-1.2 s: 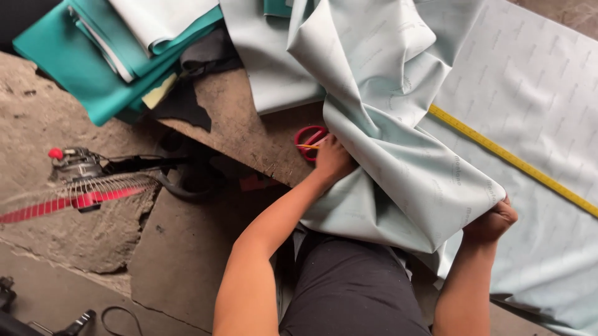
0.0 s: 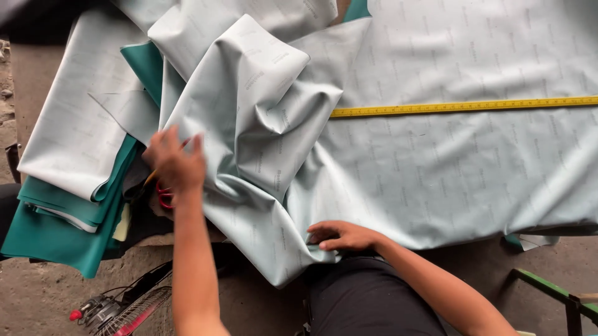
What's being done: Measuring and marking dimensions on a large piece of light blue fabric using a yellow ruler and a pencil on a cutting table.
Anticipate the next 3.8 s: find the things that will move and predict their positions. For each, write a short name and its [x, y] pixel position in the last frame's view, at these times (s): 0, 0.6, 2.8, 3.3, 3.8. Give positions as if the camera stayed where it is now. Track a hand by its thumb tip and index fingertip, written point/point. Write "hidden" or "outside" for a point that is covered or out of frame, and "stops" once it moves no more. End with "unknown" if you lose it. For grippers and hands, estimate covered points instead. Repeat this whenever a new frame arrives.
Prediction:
large light blue fabric: [383, 131] [373, 113] [360, 128] [383, 113] [396, 108]
yellow pencil: [159, 169] [127, 133] hidden hidden hidden
left hand: [199, 139]/[176, 127] [153, 102]/[128, 101] [229, 97]/[218, 100] unknown
right hand: [321, 247]/[308, 233] [433, 140]/[441, 127] [395, 46]/[413, 40] [402, 41]/[422, 27] [408, 37]/[428, 24]

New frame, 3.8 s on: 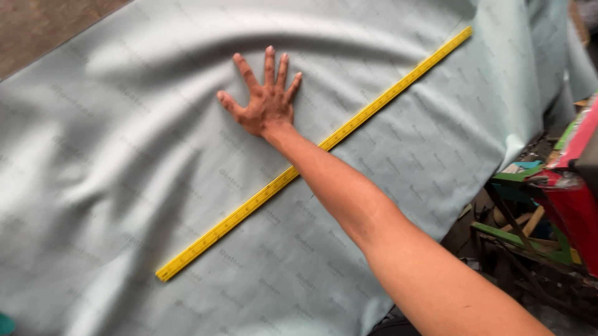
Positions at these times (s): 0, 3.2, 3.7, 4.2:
large light blue fabric: [271, 168] [280, 202] stops
long yellow ruler: [330, 143] [312, 201] [311, 205] [343, 169]

